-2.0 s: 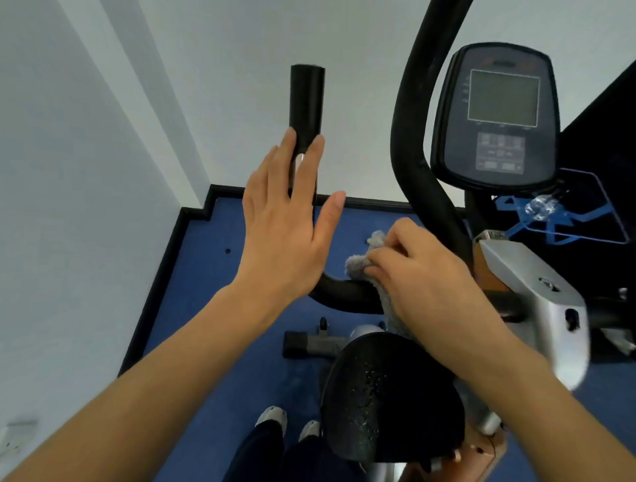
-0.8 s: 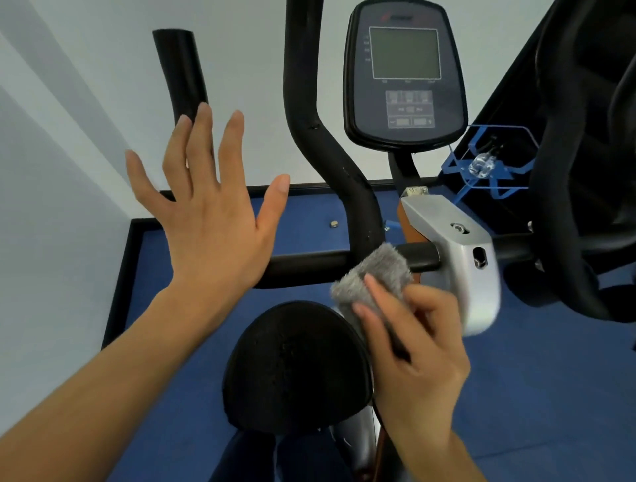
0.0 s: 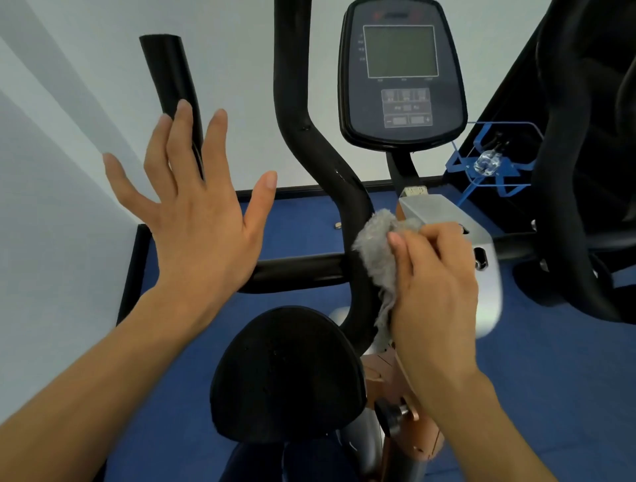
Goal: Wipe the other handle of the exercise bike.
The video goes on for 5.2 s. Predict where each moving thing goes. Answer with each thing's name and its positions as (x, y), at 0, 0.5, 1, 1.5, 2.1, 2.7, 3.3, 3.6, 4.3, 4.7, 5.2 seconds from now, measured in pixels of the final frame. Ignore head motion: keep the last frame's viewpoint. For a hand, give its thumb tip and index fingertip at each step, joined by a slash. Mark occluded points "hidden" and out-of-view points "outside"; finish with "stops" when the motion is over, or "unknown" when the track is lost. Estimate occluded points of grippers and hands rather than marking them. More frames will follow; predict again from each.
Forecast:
gray cleaning rag: (380, 260) (361, 231) (344, 204) (319, 173) (302, 152) (277, 12) (263, 77) outside outside (286, 29) (310, 196)
left hand: (259, 166)/(210, 114) (254, 140)/(195, 81) (250, 114)/(197, 62) (235, 74)/(185, 21) (236, 29)/outside (217, 6)/outside (220, 4)/outside (221, 9)/outside (219, 13)/outside (225, 28)/(209, 9) (212, 216)/(196, 179)
right hand: (396, 230)/(389, 251) (376, 203)/(381, 179) (353, 170)/(352, 170) (331, 161)/(336, 133) (306, 132)/(313, 109) (284, 6)/outside (257, 58)/(259, 59) outside outside outside (315, 121)/(317, 74)

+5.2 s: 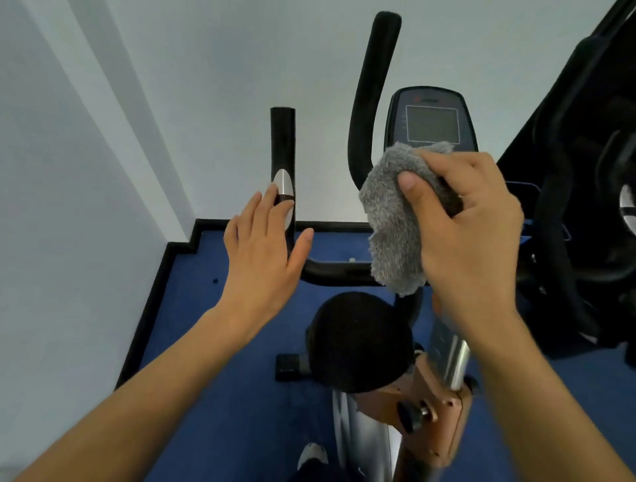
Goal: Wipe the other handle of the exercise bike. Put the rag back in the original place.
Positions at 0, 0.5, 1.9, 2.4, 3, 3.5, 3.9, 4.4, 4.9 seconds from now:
gray cleaning rag: (396, 212) (384, 340) (348, 344) (326, 337) (342, 325) (318, 173) (377, 239) outside hidden
left hand: (305, 225)/(290, 200) (314, 274)/(299, 237) (306, 277)/(300, 242) (307, 276)/(299, 243) (296, 263)/(292, 233) (248, 153)/(227, 110) (245, 177)/(239, 104) outside/(395, 449) unknown
right hand: (407, 171)/(408, 147) (384, 314)/(390, 291) (360, 317)/(370, 295) (334, 321)/(335, 302) (352, 289)/(351, 269) (331, 140)/(322, 98) (392, 196)/(415, 117) unknown

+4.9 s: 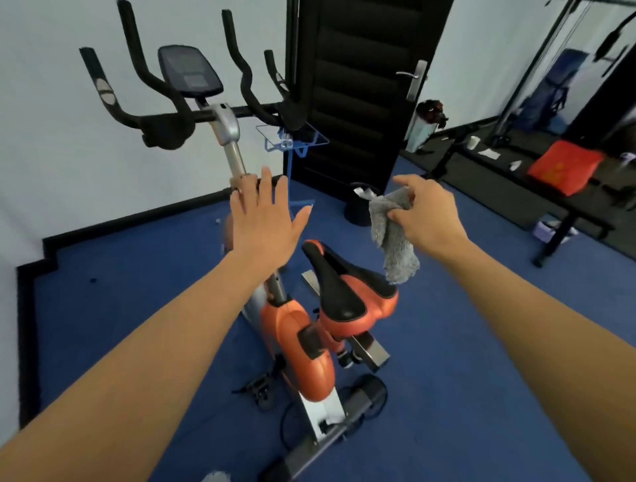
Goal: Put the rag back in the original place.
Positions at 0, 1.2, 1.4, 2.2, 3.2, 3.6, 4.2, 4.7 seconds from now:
gray cleaning rag: (393, 235) (441, 126) (435, 115) (342, 86) (299, 136) (295, 144) stops
left hand: (304, 205)/(280, 175) (403, 116)/(387, 98) (399, 109)/(384, 94) (320, 81)/(307, 71) (277, 113)/(269, 114) (275, 120)/(267, 120) (273, 122)/(264, 124) (273, 123)/(264, 125)
right hand: (393, 207)/(396, 173) (441, 111)/(439, 96) (432, 102)/(429, 89) (340, 75)/(337, 69) (296, 130)/(295, 129) (300, 146)/(295, 141) stops

